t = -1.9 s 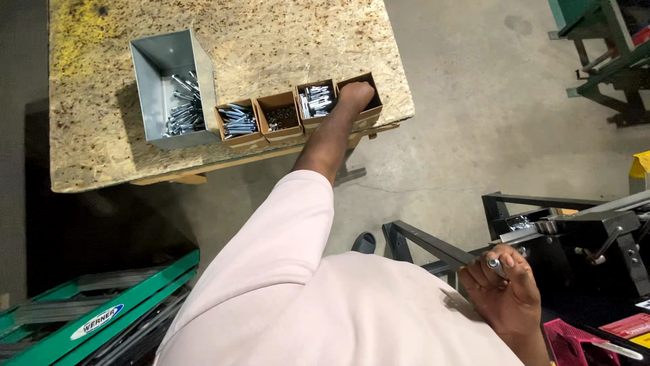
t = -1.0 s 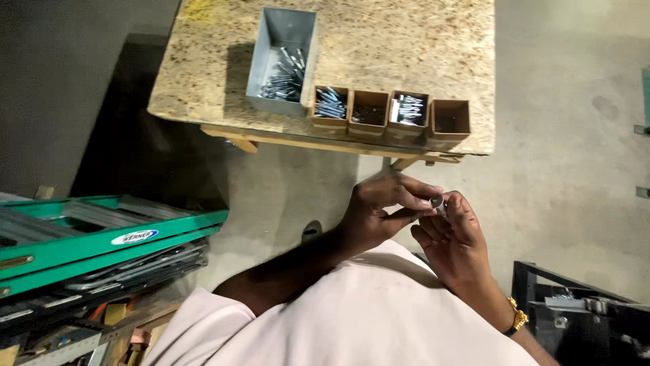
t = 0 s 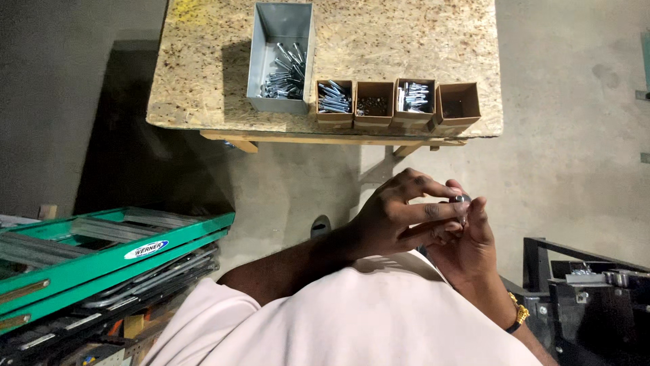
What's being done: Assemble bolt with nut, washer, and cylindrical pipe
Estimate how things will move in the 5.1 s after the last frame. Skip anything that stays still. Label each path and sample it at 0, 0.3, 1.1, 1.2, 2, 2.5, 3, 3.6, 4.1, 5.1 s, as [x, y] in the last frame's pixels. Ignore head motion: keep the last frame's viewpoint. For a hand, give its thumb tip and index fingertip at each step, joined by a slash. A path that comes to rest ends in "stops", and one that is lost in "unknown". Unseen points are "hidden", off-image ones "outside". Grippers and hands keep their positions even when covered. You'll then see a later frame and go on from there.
steel bolt with sleeve: [462, 211] [467, 222] [498, 253] [496, 253] [499, 260] [499, 255] [423, 233] [397, 240] [385, 222] [374, 226]
flat steel washer: [460, 199] [466, 210] [496, 244] [494, 245] [498, 254] [497, 248] [423, 231] [403, 226] [384, 221] [375, 225]
small hex nut: hidden hidden hidden hidden hidden hidden hidden [378, 242] [373, 224] [362, 224]
left hand: [455, 226]/[469, 210] [451, 228]/[460, 215] [378, 102]/[374, 106] [377, 99]/[375, 103] [376, 102]/[376, 104] [374, 104]/[384, 99] [409, 234]/[412, 225] [386, 261]/[379, 236] [376, 235]/[365, 205] [374, 241]/[365, 192]
right hand: [483, 198]/[453, 194] [482, 212]/[461, 201] [509, 244]/[494, 236] [509, 250]/[491, 237] [511, 256]/[493, 243] [508, 250]/[492, 240] [426, 235]/[417, 226] [393, 242]/[389, 232] [386, 219]/[376, 222] [383, 218]/[382, 222]

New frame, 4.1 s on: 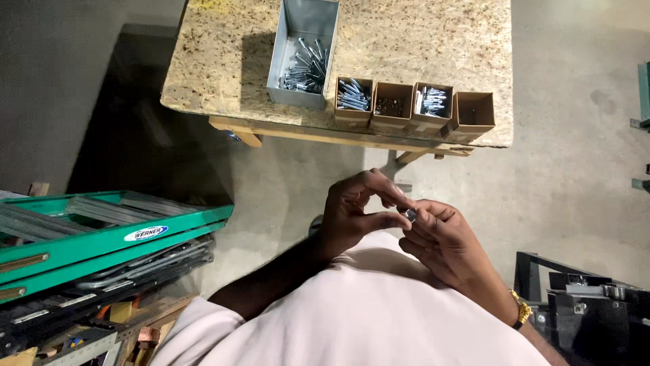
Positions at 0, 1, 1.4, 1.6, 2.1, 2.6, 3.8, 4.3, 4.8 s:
steel bolt with sleeve: [412, 216] [407, 217] [404, 213] [409, 208] [411, 203] [414, 199] [413, 202] [422, 200] [419, 196]
flat steel washer: [411, 215] [408, 215] [405, 213] [410, 207] [412, 202] [413, 197] [411, 199] [419, 197] [417, 195]
small hex nut: [408, 213] [399, 212] [395, 211] [402, 204] [405, 199] [408, 195] [406, 197] [415, 195] [412, 193]
left hand: [410, 224]/[401, 195] [410, 229]/[403, 181] [405, 227]/[403, 186] [403, 217]/[395, 179] [410, 213]/[406, 173] [402, 194]/[406, 171] [410, 203]/[395, 180] [406, 193]/[393, 175] [412, 204]/[398, 175]
right hand: [415, 212]/[403, 215] [418, 209]/[414, 213] [416, 206]/[420, 216] [423, 199]/[425, 214] [426, 192]/[421, 202] [430, 192]/[431, 203] [423, 193]/[430, 205] [434, 191]/[438, 202] [427, 192]/[435, 197]

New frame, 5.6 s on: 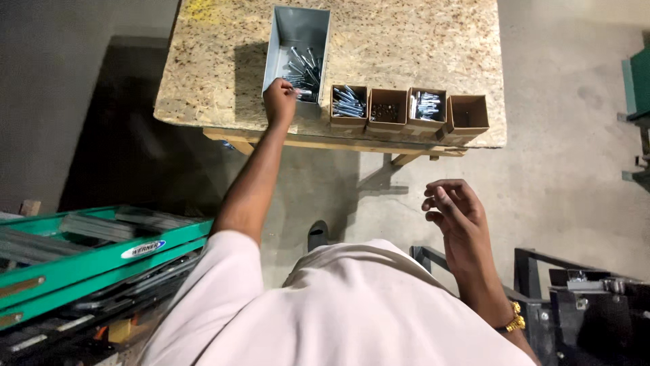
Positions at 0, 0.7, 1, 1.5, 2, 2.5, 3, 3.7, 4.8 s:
steel bolt: hidden hidden hidden [364, 98] [481, 195] [537, 227] [523, 230] [459, 211] [490, 229]
cylindrical metal sleeve: hidden hidden hidden hidden hidden hidden [441, 106] [442, 201] [484, 213]
left hand: [299, 89]/[292, 86] [345, 110]/[346, 103] [345, 101]/[344, 103] [351, 102]/[350, 99] [446, 180]/[445, 174] [414, 106]/[415, 108] [438, 105]/[437, 102] [452, 213]/[464, 210] [503, 229]/[506, 224]
right hand: [438, 189]/[432, 183] [463, 203]/[452, 207] [464, 206]/[452, 210] [453, 196]/[442, 193] [482, 186]/[459, 187] [535, 229]/[511, 231] [532, 231]/[506, 218] [456, 213]/[455, 199] [492, 235]/[489, 226]

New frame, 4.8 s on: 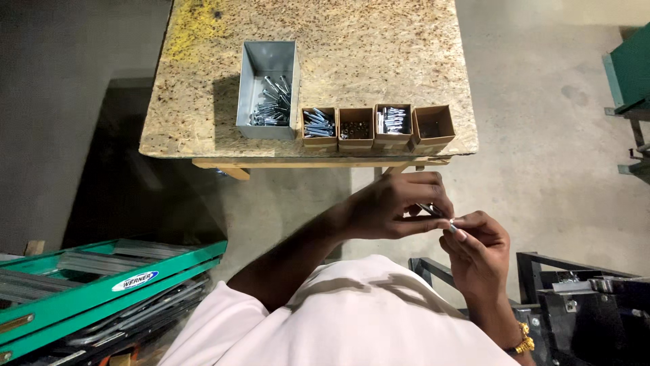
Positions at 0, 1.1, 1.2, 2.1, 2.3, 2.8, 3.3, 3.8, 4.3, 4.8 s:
steel bolt: [452, 228] [441, 225] [450, 231] [511, 286] [538, 297] [539, 293] [551, 273] [522, 250] [469, 230] [437, 224]
cylindrical metal sleeve: [430, 210] [437, 222] [448, 227] [517, 290] [545, 301] [547, 298] [536, 277] [525, 254] [473, 235] [438, 228]
flat steel washer: hidden hidden hidden hidden hidden hidden hidden hidden [462, 212] [428, 210]
left hand: [448, 225]/[450, 220] [456, 246]/[459, 229] [467, 251]/[469, 224] [428, 125]/[428, 129] [423, 125]/[422, 127] [424, 122]/[423, 127] [432, 124]/[434, 123] [434, 133]/[432, 128] [453, 223]/[462, 220] [416, 225]/[429, 217]
right hand: [453, 233]/[451, 225] [475, 215]/[443, 211] [481, 206]/[456, 219] [504, 287]/[500, 272] [521, 295]/[528, 280] [532, 291]/[535, 285] [552, 276]/[554, 272] [522, 241]/[525, 252] [472, 224]/[465, 216] [447, 216]/[420, 205]

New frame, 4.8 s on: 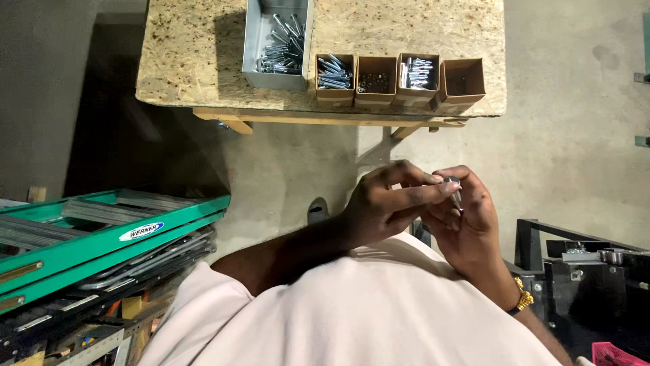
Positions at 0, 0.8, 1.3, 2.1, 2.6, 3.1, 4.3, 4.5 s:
steel bolt: [455, 196] [472, 223] [494, 235] [401, 209] [390, 207] [391, 202] stops
cylindrical metal sleeve: [456, 200] [483, 227] [499, 244] hidden hidden hidden hidden hidden
flat steel washer: [451, 182] [470, 220] [490, 225] [400, 208] [395, 205] [389, 201] stops
small hex nut: hidden hidden hidden [386, 212] [378, 210] [384, 202] stops
left hand: [434, 196]/[451, 190] [367, 84]/[371, 84] [377, 82]/[377, 84] [388, 221]/[389, 207] [380, 224]/[377, 208] [387, 210]/[376, 195] [388, 208]/[377, 173] [392, 214]/[384, 168]
right hand: [469, 188]/[437, 174] [477, 223]/[469, 215] [499, 226]/[488, 220] [403, 208]/[402, 207] [387, 211]/[388, 210] [393, 202]/[388, 198] [400, 184]/[409, 197] [401, 185]/[411, 196]

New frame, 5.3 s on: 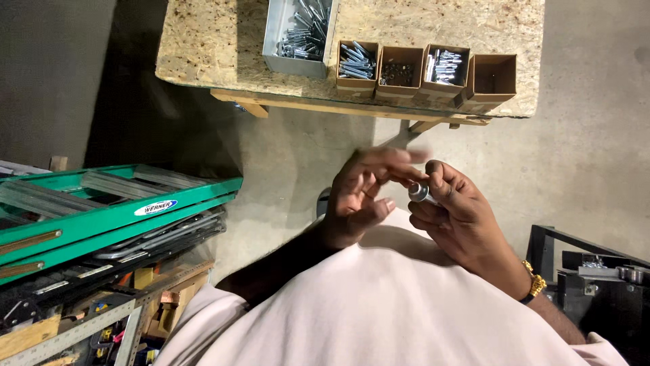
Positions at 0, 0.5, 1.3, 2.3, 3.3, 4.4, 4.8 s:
steel bolt: [425, 195] [425, 193] [413, 196] [371, 195] [307, 46] hidden hidden
cylindrical metal sleeve: [431, 199] [430, 197] [416, 197] [374, 199] [309, 47] hidden hidden
flat steel washer: [418, 191] [419, 188] [407, 192] [365, 190] hidden hidden hidden
small hex nut: [414, 189] [413, 187] [401, 191] [361, 189] hidden hidden hidden
left hand: [407, 198]/[407, 152] [417, 200]/[403, 169] [403, 198]/[384, 168] [355, 200]/[339, 177] [302, 41]/[295, 39] [348, 35]/[354, 43] [409, 97]/[409, 92]
right hand: [429, 174]/[438, 190] [427, 170]/[436, 188] [409, 174]/[417, 188] [375, 177]/[384, 192] [384, 182]/[389, 156] [448, 212]/[434, 205] [468, 192]/[469, 170]

